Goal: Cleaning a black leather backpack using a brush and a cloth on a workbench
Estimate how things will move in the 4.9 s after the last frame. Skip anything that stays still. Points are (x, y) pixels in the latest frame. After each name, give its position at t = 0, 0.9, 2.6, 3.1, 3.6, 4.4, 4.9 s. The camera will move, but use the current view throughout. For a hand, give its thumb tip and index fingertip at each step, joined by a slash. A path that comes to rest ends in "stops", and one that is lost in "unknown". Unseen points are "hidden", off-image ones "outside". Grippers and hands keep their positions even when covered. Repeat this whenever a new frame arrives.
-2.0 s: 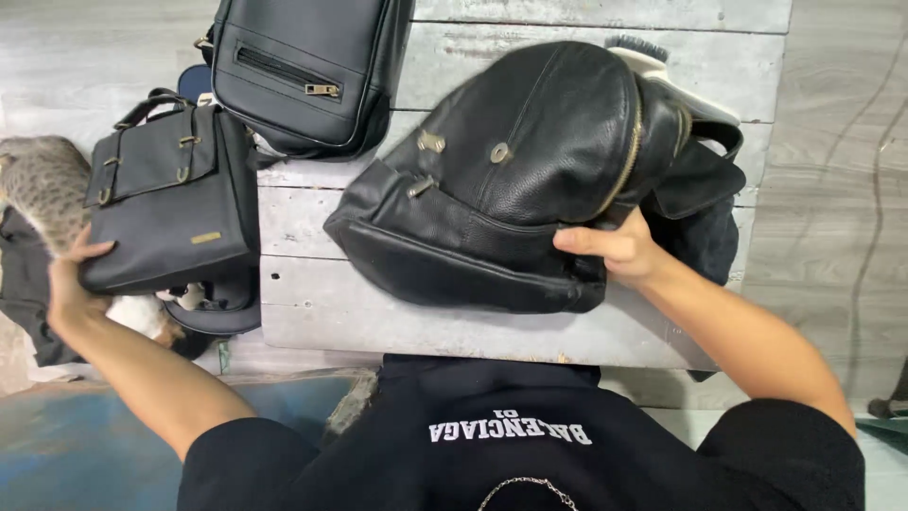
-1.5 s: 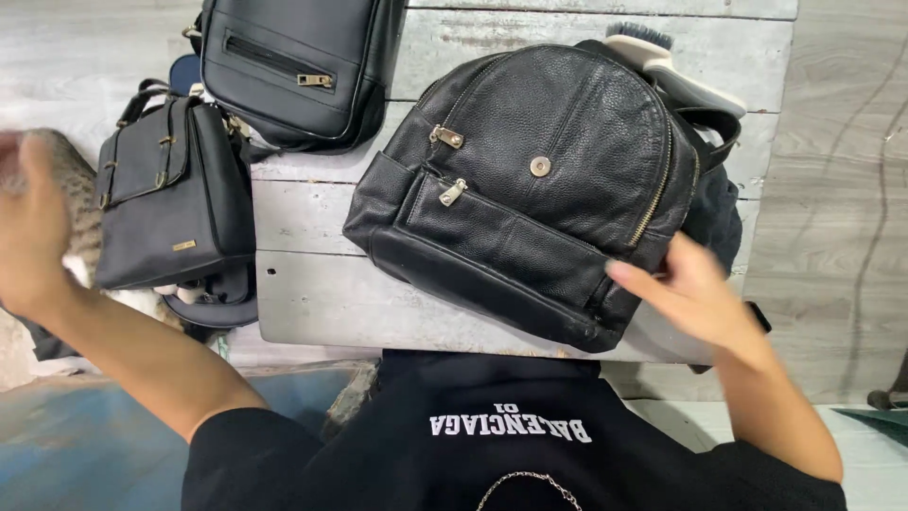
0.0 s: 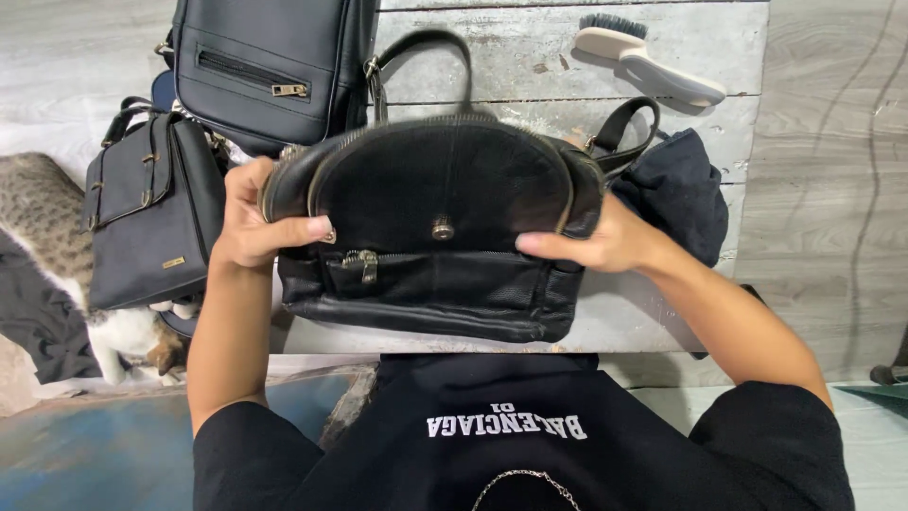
black leather backpack: (433, 227) (458, 205) (474, 176) (462, 182) (458, 186) (464, 189) (468, 179)
white brush with grey handle: (645, 64) (645, 64) (645, 64) (624, 52) (516, 119) (514, 153) (574, 83)
dark navy cloth: (678, 192) (678, 192) hidden (674, 32) stops
left hand: (329, 230)/(279, 209) (256, 33)/(182, 5) (469, 281)/(432, 250) (481, 292)/(435, 260) (446, 208)/(426, 181) (408, 133)/(354, 110) (414, 124)/(353, 97)
right hand: (528, 243)/(514, 189) (543, 184)/(574, 115) unknown

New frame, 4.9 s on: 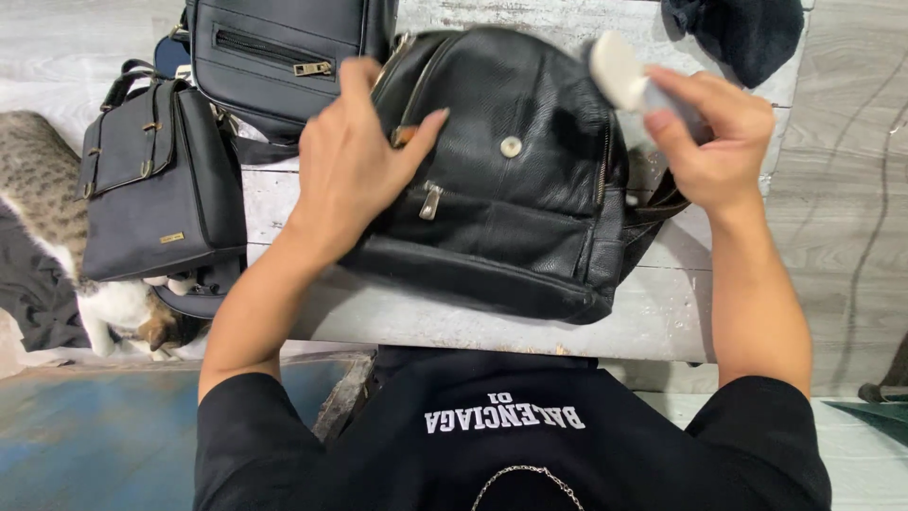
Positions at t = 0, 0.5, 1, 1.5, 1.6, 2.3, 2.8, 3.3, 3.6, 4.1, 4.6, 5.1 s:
black leather backpack: (490, 177) (500, 162) (511, 146) stops
white brush with grey handle: (645, 92) (612, 129) (582, 130) (620, 100) (578, 153) (602, 128) (591, 140) (638, 84) (614, 132) (670, 99) (637, 166) (654, 174)
right hand: (647, 110)/(651, 76) (609, 150)/(613, 110) (593, 164)/(578, 140) (630, 130)/(622, 109) (611, 164)/(600, 143) (621, 146)/(614, 127) (613, 152)/(600, 135) (637, 111)/(631, 86) (630, 151)/(615, 133) (661, 129)/(653, 106) (647, 179)/(632, 164) (656, 187)/(647, 168)

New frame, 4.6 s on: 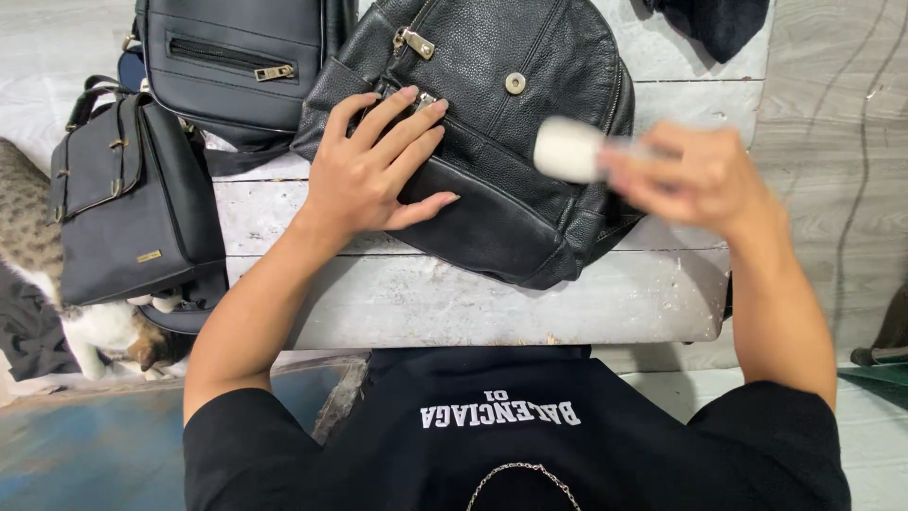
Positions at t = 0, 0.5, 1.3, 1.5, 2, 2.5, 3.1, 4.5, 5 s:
white brush with grey handle: (602, 153) (619, 160) (604, 159) (627, 64) (560, 111) (538, 135) (567, 30) (511, 20) (548, 20)
left hand: (461, 190)/(438, 131) (462, 190)/(439, 131) (462, 189)/(439, 130) (461, 189)/(438, 130) (460, 189)/(437, 131) (459, 191)/(436, 131) (454, 194)/(433, 139) (455, 195)/(427, 151) (454, 195)/(426, 151)
right hand: (623, 163)/(607, 148) (632, 170)/(622, 151) (617, 171)/(606, 152) (626, 98)/(623, 74) (581, 123)/(569, 99) (557, 147)/(542, 130) (571, 52)/(564, 28) (522, 45)/(517, 26) (545, 51)/(540, 24)

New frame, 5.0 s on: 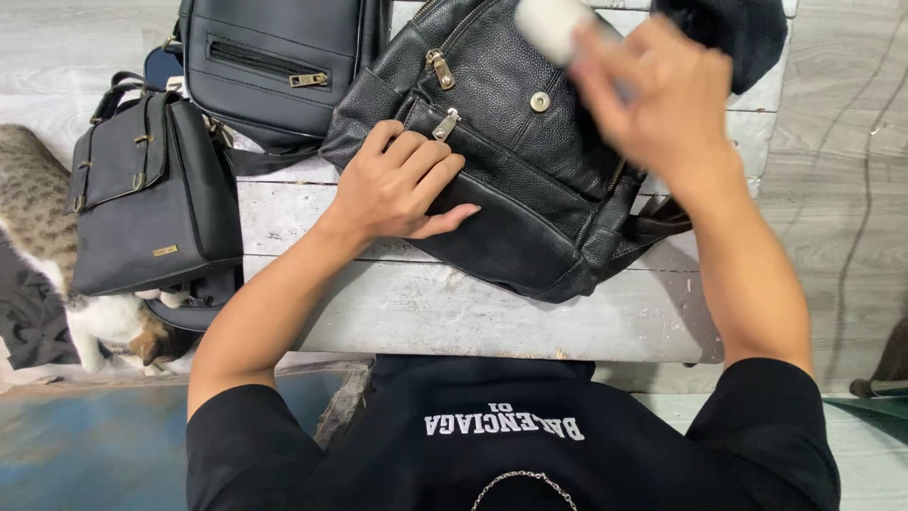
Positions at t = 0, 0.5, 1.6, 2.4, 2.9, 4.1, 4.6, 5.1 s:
white brush with grey handle: (579, 45) (512, 155) (485, 136) (471, 185) (542, 163) (604, 209) (605, 224) (603, 144)
left hand: (481, 206)/(456, 162) (468, 254)/(433, 205) (472, 257)/(441, 209) (469, 251)/(448, 208) (472, 245)/(450, 204) (478, 247)/(447, 194) (478, 246)/(447, 193) (483, 223)/(456, 176)
right hand: (575, 74)/(571, 49) (524, 178)/(505, 153) (492, 169)/(478, 139) (489, 200)/(473, 188) (550, 203)/(527, 182) (614, 245)/(595, 226) (627, 240)/(607, 226) (618, 163)/(607, 138)

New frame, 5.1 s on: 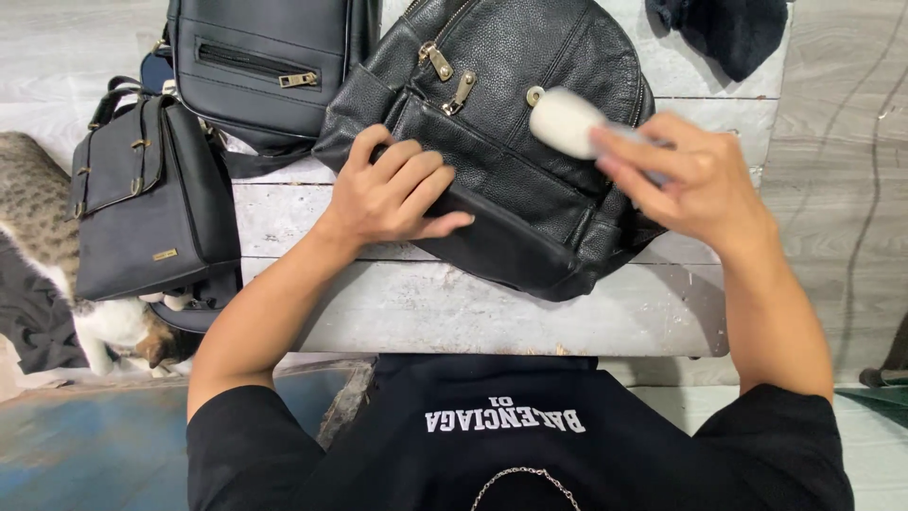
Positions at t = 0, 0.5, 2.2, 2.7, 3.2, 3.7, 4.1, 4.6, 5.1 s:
black leather backpack: (494, 146) (491, 146) (489, 151) (493, 151) (503, 148) (503, 193) (503, 194) (503, 188) (491, 191)
white brush with grey handle: (596, 136) (585, 44) (484, 10) outside outside (649, 42) (584, 13) (599, 53) (497, 69)
left hand: (474, 221)/(445, 173) (474, 217)/(454, 165) (374, 97)/(365, 65) (389, 115)/(335, 79) (403, 71)/(358, 64) (471, 54)/(457, 53) (452, 32)/(447, 42) (466, 152)/(445, 42) (416, 123)/(414, 72)
right hand: (612, 155)/(599, 130) (588, 77)/(578, 51) (500, 30)/outside unknown

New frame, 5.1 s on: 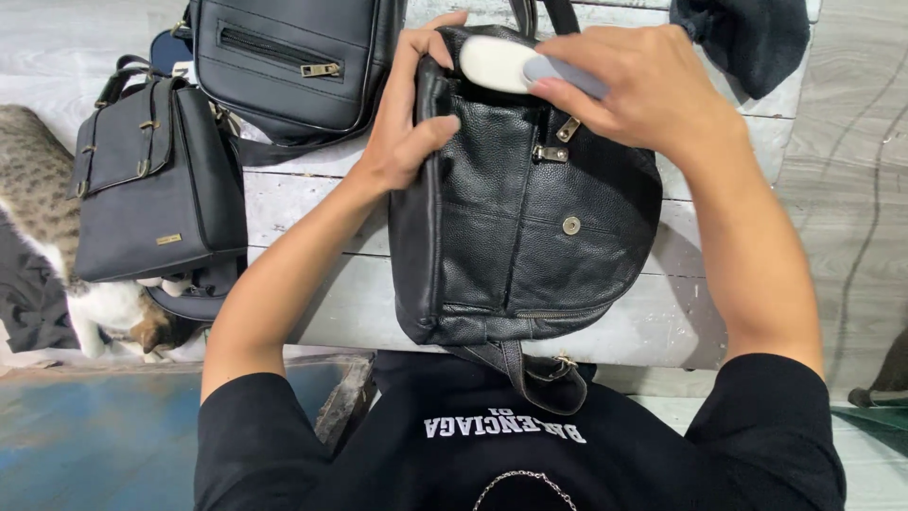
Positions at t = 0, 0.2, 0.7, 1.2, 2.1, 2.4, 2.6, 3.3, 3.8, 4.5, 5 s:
white brush with grey handle: (528, 70) (596, 88) (536, 43) (501, 152) (534, 44) (529, 68) (491, 210) (537, 52) (512, 22) (478, 59) (479, 82)
left hand: (451, 118)/(449, 67) (443, 117)/(442, 68) (427, 114)/(427, 64) (419, 117)/(425, 61) (415, 113)/(423, 61) (417, 116)/(422, 62) (418, 116)/(425, 61) (418, 116)/(421, 60) (415, 117)/(420, 7) (417, 114)/outside (416, 113)/(428, 0)
right hand: (539, 82)/(544, 49) (608, 94)/(606, 68) (546, 53)/(551, 25) (507, 163)/(501, 135) (544, 58)/(553, 12) (529, 98)/(540, 59) (499, 225)/(489, 191) (544, 67)/(556, 25) (521, 31)/(516, 6) (491, 72)/(483, 60) (494, 90)/(476, 74)

